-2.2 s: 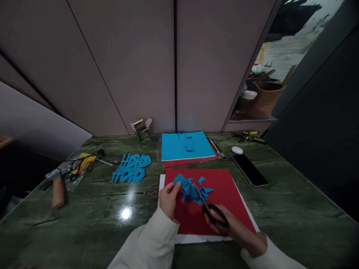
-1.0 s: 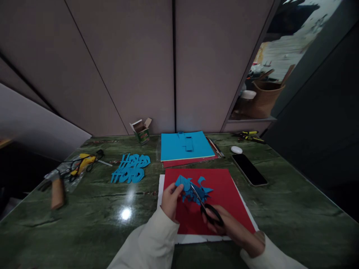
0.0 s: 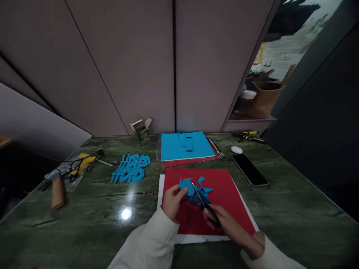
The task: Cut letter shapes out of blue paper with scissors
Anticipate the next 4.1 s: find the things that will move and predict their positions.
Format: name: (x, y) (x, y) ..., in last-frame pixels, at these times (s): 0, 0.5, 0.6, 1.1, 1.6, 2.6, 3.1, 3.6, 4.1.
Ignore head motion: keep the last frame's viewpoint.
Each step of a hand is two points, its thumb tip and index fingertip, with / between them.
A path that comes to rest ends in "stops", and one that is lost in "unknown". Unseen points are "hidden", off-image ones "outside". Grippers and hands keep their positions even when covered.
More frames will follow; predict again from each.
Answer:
left hand: (188, 188)/(188, 191) (188, 188)/(188, 191) (188, 188)/(188, 191) (188, 188)/(188, 189) (184, 185)/(184, 186) (187, 187)/(187, 189) (185, 187)/(186, 188) (184, 186)/(185, 187) (183, 184)/(182, 188)

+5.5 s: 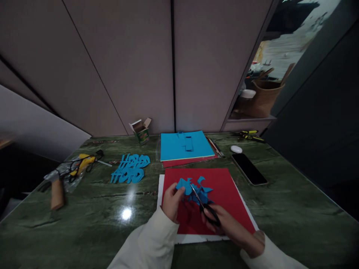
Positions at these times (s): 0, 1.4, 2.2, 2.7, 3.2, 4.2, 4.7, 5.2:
black-handled scissors: (203, 205) (223, 210) (213, 198) (213, 196) (214, 196) (216, 193) (215, 195) (218, 192)
blue paper letter cutout: (186, 187) (186, 187) (202, 210) (201, 206) (202, 208) (198, 204) stops
left hand: (185, 186)/(184, 189) (183, 184)/(181, 186) (201, 199)/(199, 201) (206, 212)/(199, 188) (201, 202)/(199, 194) (199, 198)/(196, 192) (202, 203)/(197, 199) (201, 201)/(197, 200)
right hand: (202, 208)/(204, 220) (233, 211)/(219, 225) (205, 206)/(207, 201) (206, 200)/(208, 197) (204, 201)/(207, 197) (206, 197)/(208, 195) (205, 201)/(207, 195) (209, 196)/(213, 198)

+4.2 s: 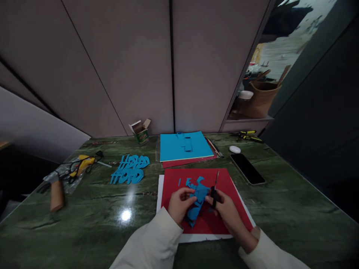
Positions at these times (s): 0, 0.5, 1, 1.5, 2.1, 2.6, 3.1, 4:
black-handled scissors: (215, 193) (214, 195) (217, 191) (220, 191) (225, 188) (217, 192) (217, 192) (204, 208)
blue paper letter cutout: (197, 204) (197, 203) (197, 204) (200, 200) (203, 192) (196, 191) (193, 190) (179, 181)
left hand: (198, 198)/(195, 192) (201, 203)/(197, 199) (200, 201)/(196, 199) (190, 191)/(188, 182) (206, 210)/(206, 215) (196, 194)/(197, 194) (195, 193)/(195, 192) (181, 183)/(180, 188)
right hand: (206, 197)/(207, 195) (204, 200)/(206, 194) (208, 196)/(212, 198) (210, 194)/(214, 197) (215, 190)/(219, 194) (208, 197)/(208, 195) (209, 196)/(210, 196) (202, 211)/(200, 218)

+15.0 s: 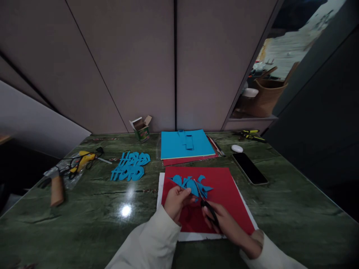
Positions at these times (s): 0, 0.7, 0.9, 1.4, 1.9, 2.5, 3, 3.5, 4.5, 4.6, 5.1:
blue paper letter cutout: (186, 185) (186, 184) (186, 184) (186, 183) (186, 183) (186, 183) (187, 184) (188, 184) (190, 186) (193, 187) (195, 189)
left hand: (192, 188)/(188, 191) (190, 187)/(186, 192) (190, 186)/(185, 192) (189, 186)/(185, 192) (188, 185)/(184, 192) (188, 185)/(184, 192) (191, 188)/(186, 194) (191, 188)/(186, 194) (193, 190)/(188, 195) (196, 194)/(191, 196) (194, 191)/(190, 193)
right hand: (202, 206)/(204, 216) (201, 206)/(205, 216) (201, 206)/(205, 216) (201, 207)/(205, 217) (201, 207)/(205, 216) (201, 207)/(205, 217) (202, 207)/(205, 216) (202, 207)/(204, 215) (204, 204)/(204, 208) stops

